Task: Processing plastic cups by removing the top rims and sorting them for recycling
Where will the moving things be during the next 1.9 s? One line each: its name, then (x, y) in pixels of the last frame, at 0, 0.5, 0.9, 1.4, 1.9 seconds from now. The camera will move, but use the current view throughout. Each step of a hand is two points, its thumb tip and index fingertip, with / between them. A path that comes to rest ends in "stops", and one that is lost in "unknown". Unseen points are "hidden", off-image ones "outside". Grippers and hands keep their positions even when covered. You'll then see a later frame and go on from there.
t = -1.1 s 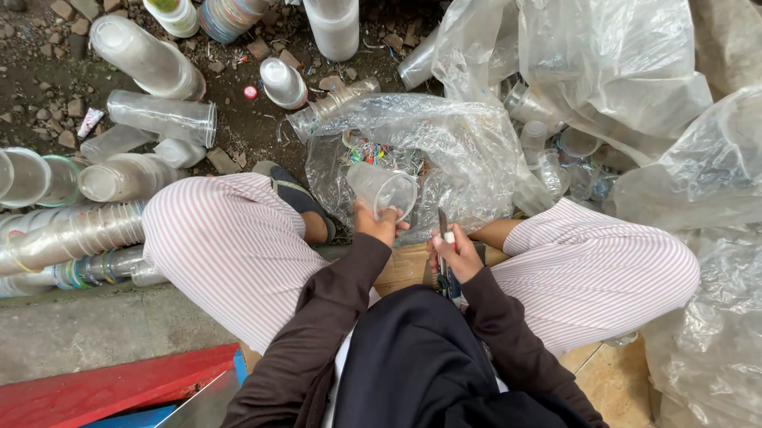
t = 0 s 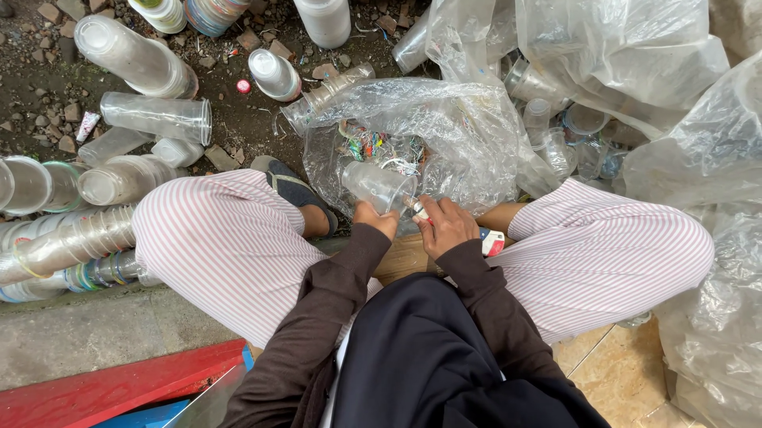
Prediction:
clear plastic cup: (377, 187) (385, 167) (381, 168) (368, 177) (389, 179)
left hand: (394, 218)/(375, 210) (392, 201)/(384, 206) (387, 197)/(385, 200) (382, 206)/(379, 210) (381, 195)/(382, 209)
right hand: (417, 219)/(420, 198) (413, 219)/(405, 199) (407, 223)/(416, 190) (404, 221)/(401, 194) (408, 217)/(401, 194)

